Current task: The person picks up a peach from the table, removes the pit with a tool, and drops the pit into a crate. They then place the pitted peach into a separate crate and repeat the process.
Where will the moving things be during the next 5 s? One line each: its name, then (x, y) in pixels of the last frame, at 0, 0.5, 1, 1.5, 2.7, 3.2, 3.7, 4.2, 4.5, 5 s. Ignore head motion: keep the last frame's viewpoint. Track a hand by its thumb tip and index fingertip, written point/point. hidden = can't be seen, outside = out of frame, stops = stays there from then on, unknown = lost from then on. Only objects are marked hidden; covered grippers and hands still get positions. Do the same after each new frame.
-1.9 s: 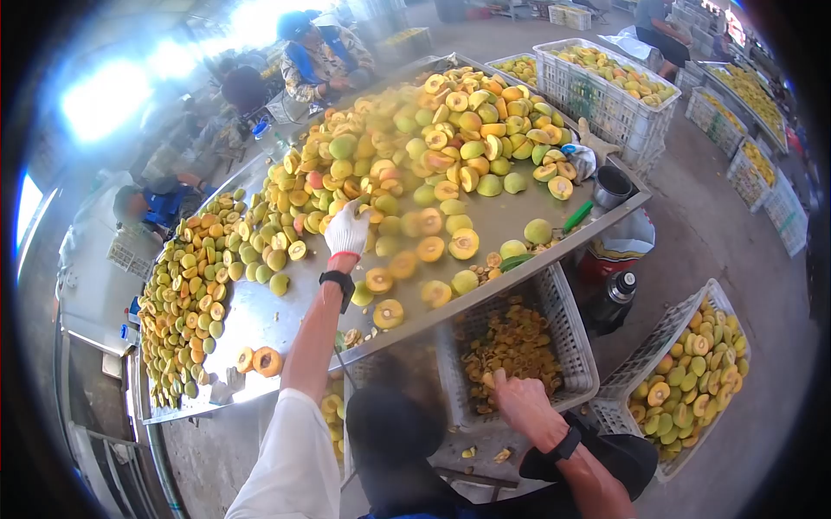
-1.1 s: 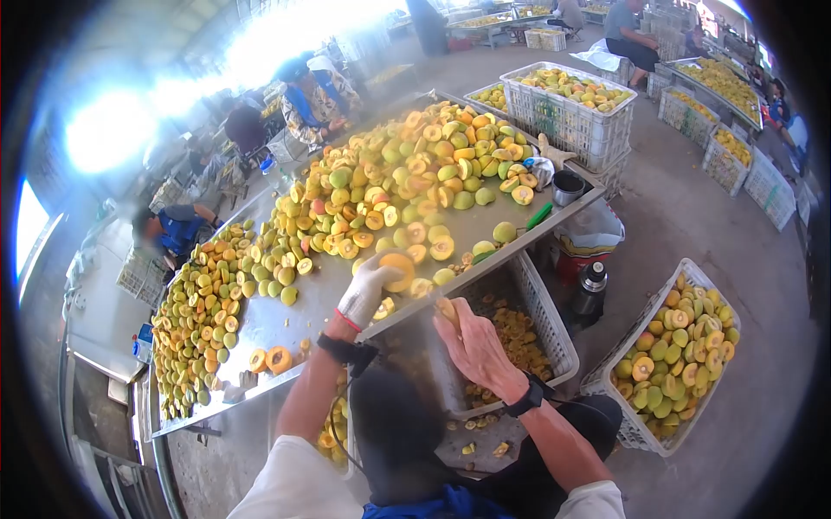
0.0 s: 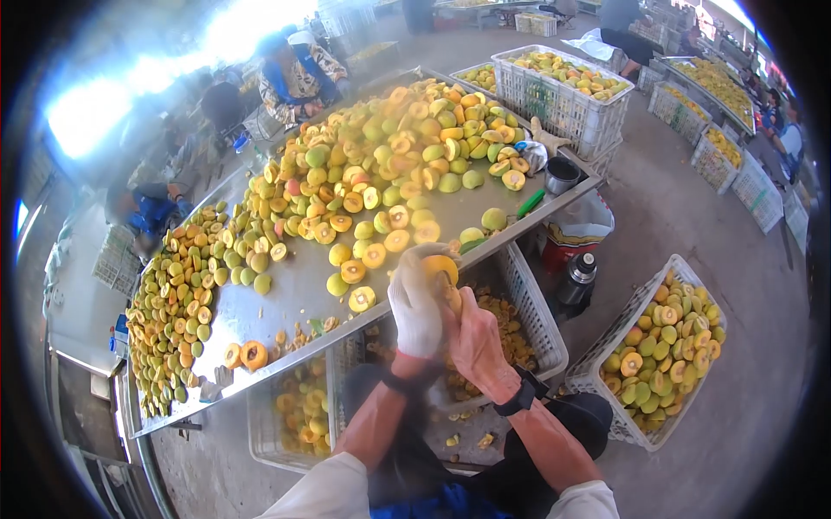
pitting tool with wooden handle: (452, 296) (451, 303) (452, 324) (462, 309) (447, 310) (484, 298) (479, 300) (471, 316) (470, 306) (481, 338)
yellow peach half: (439, 271) (453, 285) (454, 270) (283, 334) hidden hidden hidden hidden hidden hidden
yellow peach half: hidden hidden hidden hidden (341, 242) (463, 279) (473, 278) (477, 299) (473, 289) (360, 304)
left hand: (411, 256)/(442, 255) (425, 250)/(463, 269) (424, 242)/(459, 248) (263, 312)/(290, 311) (328, 241)/(340, 227) (436, 246)/(471, 256) (451, 254)/(481, 257) (458, 264)/(486, 281) (452, 253)/(487, 272) (325, 277)/(372, 273)
right hand: (443, 307)/(454, 301) (449, 317)/(455, 331) (453, 335)/(458, 339) (455, 319)/(481, 321) (446, 323)/(462, 317) (479, 312)/(496, 310) (479, 312)/(473, 302) (469, 323)/(482, 353) (473, 311)/(483, 350) (479, 353)/(493, 350)

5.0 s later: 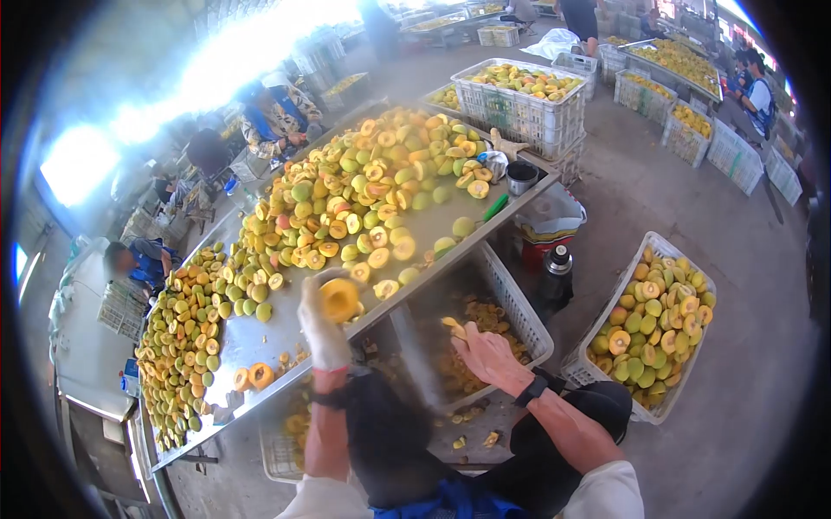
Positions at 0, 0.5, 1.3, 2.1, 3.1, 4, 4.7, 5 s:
pitting tool with wooden handle: (456, 328) (480, 363) (461, 258) (454, 249) (442, 269) (422, 295) (410, 291) (442, 317)
yellow peach half: hidden hidden hidden hidden (421, 259) (404, 276) (397, 263) (298, 309)
left hand: (309, 279)/(347, 275) (311, 402)/(302, 393) (379, 228)/(375, 228) (400, 214)/(390, 207) (414, 249)/(435, 239) (370, 250)/(411, 260) (364, 247)/(401, 247) (270, 286)/(310, 290)
right hand: (455, 342)/(469, 339) (479, 373)/(487, 369) (461, 268)/(471, 262) (458, 260)/(466, 252) (439, 280)/(454, 278) (417, 310)/(427, 301) (412, 306)/(426, 328) (444, 329)/(463, 328)

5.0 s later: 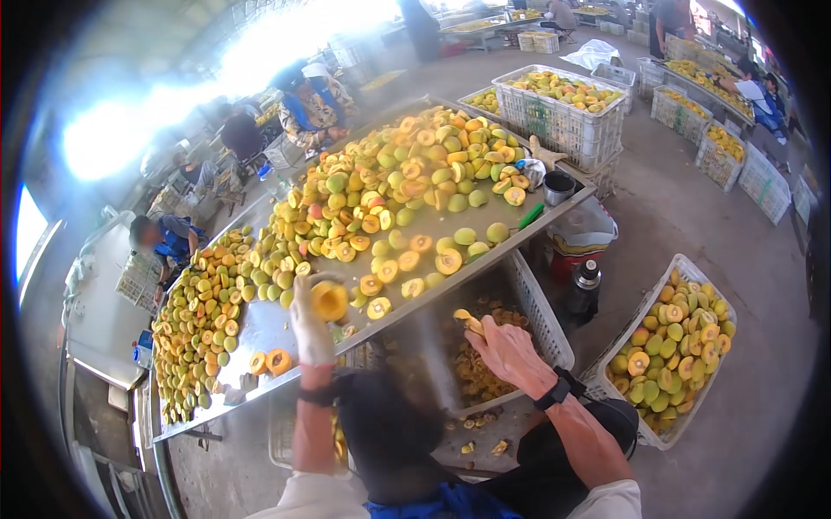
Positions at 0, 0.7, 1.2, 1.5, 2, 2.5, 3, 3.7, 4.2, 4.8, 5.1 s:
pitting tool with wooden handle: (470, 322) (479, 336) (464, 305) (471, 294) (470, 326) (493, 317) (463, 278) (461, 292) (464, 295) (453, 303) (460, 307)
orange peach half: hidden hidden hidden (376, 199) (361, 207) (370, 243) (445, 269) (445, 268) (447, 274) (439, 285) (442, 285)
left hand: (301, 275)/(341, 283) (317, 328)/(319, 322) (372, 221)/(366, 219) (383, 200)/(378, 195) (357, 205)/(359, 205) (356, 234)/(374, 235) (423, 251)/(451, 258) (417, 250)/(454, 259) (428, 264)/(451, 268) (426, 269)/(443, 271) (428, 276)/(445, 275)
right hand: (472, 335)/(490, 335) (483, 350)/(495, 344) (464, 317)/(472, 303) (468, 306)/(473, 279) (472, 338)/(480, 322) (497, 333)/(504, 324) (460, 292)/(475, 290) (455, 301)/(471, 303) (454, 308)/(467, 308) (443, 313)/(456, 317) (447, 320)/(459, 332)

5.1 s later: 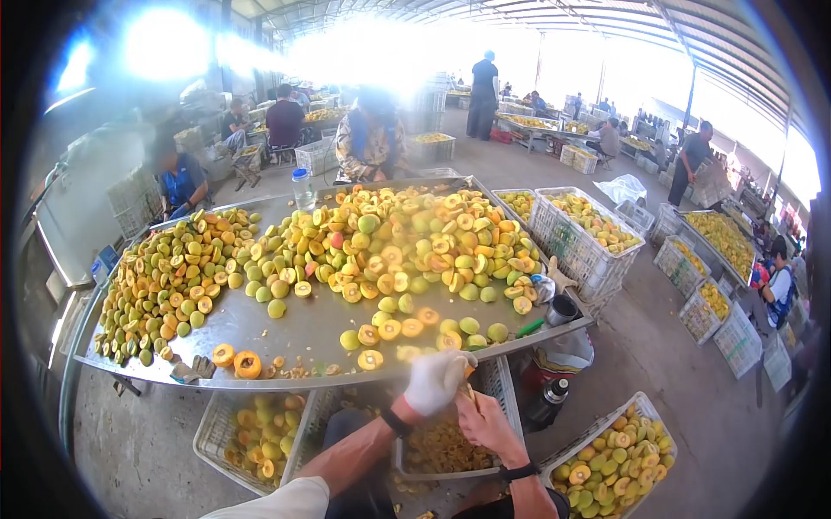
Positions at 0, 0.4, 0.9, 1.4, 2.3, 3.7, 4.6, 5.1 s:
pitting tool with wooden handle: (470, 392) (469, 394) (469, 397) (463, 395) (464, 393) (488, 378) (503, 353) (496, 361)
yellow peach half: hidden hidden hidden hidden hidden hidden (437, 261) (454, 291)
left hand: (459, 359)/(471, 362) (460, 360)/(471, 364) (462, 364)/(472, 368) (458, 367)/(466, 371) (465, 345)/(480, 373) (299, 360)/(299, 358) (441, 267)/(433, 255) (456, 291)/(453, 277)
right hand: (457, 399)/(460, 411) (456, 398)/(462, 411) (456, 405)/(460, 421) (452, 409)/(456, 422) (462, 402)/(466, 405) (482, 384)/(476, 402) (500, 353)/(495, 362) (493, 366)/(498, 376)

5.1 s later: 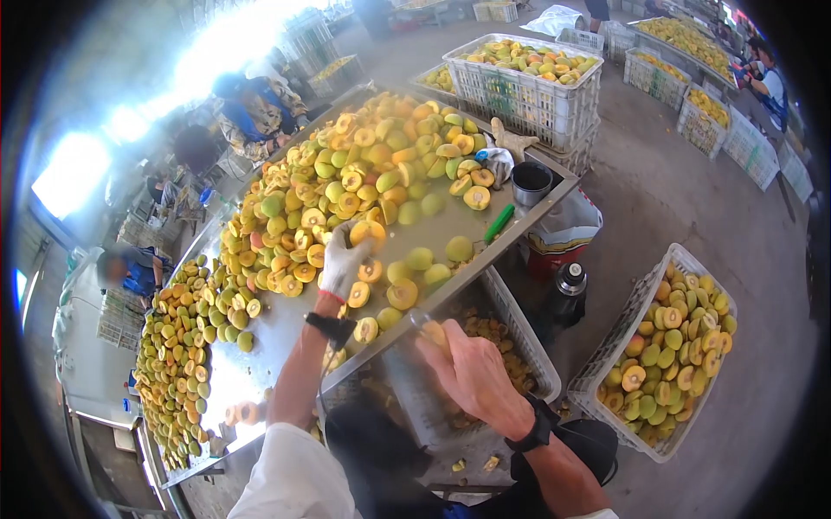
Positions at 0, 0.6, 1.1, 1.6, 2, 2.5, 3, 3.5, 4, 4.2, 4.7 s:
pitting tool with wooden handle: (431, 331) (421, 378) (409, 375) (395, 399) (435, 366) (423, 362) (412, 351) (414, 348) (386, 391) (391, 389) (409, 367)
yellow peach half: (367, 236) (389, 366) (387, 365) (393, 385) (326, 368) hidden hidden hidden hidden hidden hidden
orange peach half: hidden hidden hidden hidden hidden hidden hidden (305, 275) (319, 315) (344, 356) (382, 358)
left hand: (368, 237)/(360, 220) (385, 375)/(403, 331) (336, 338)/(400, 342) (354, 355)/(407, 364) (292, 351)/(329, 337) (247, 425)/(249, 422) (289, 300)/(287, 300) (308, 278)/(301, 269) (318, 324)/(317, 299) (339, 367)/(357, 337) (344, 351)/(383, 329)
right hand: (425, 345)/(445, 348) (415, 394)/(434, 386) (402, 389)/(421, 384) (397, 413)/(418, 437) (434, 365)/(428, 402) (416, 364)/(420, 396) (404, 360)/(415, 385) (402, 361)/(411, 373) (379, 406)/(401, 397) (382, 404)/(402, 395) (403, 381)/(421, 376)

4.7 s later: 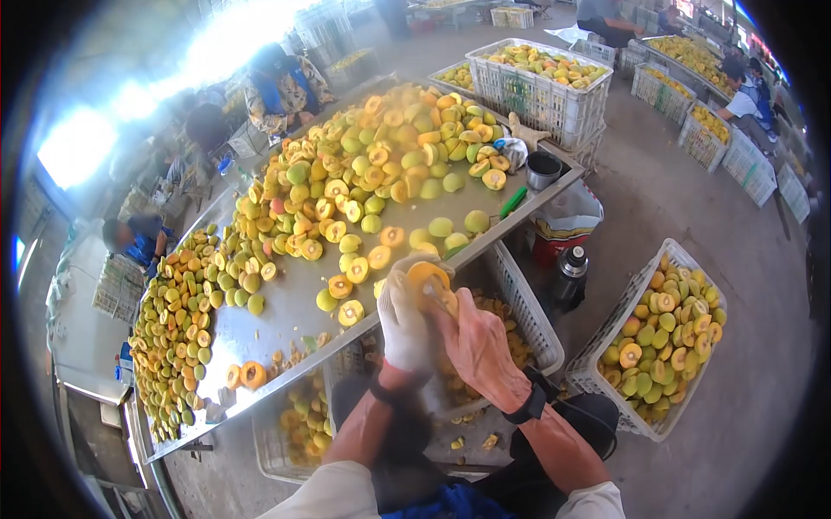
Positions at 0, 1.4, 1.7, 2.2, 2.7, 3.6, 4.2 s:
pitting tool with wooden handle: (445, 298) (442, 298) (471, 289) (473, 284) (448, 304) (449, 312) (428, 330)
orange peach half: (427, 282) (422, 283) (438, 285) (430, 296) (424, 292) (435, 292) (419, 303)
left hand: (396, 270)/(427, 259) (386, 274)/(416, 258) (406, 269)/(441, 253) (418, 276)/(443, 273) (398, 269)/(432, 266) (413, 285)/(440, 277) (386, 266)/(427, 285)
right hand: (439, 312)/(455, 308) (429, 313)/(447, 310) (454, 297)/(464, 293) (458, 295)/(474, 290) (444, 314)/(459, 315) (436, 324)/(436, 338) (425, 317)/(434, 354)

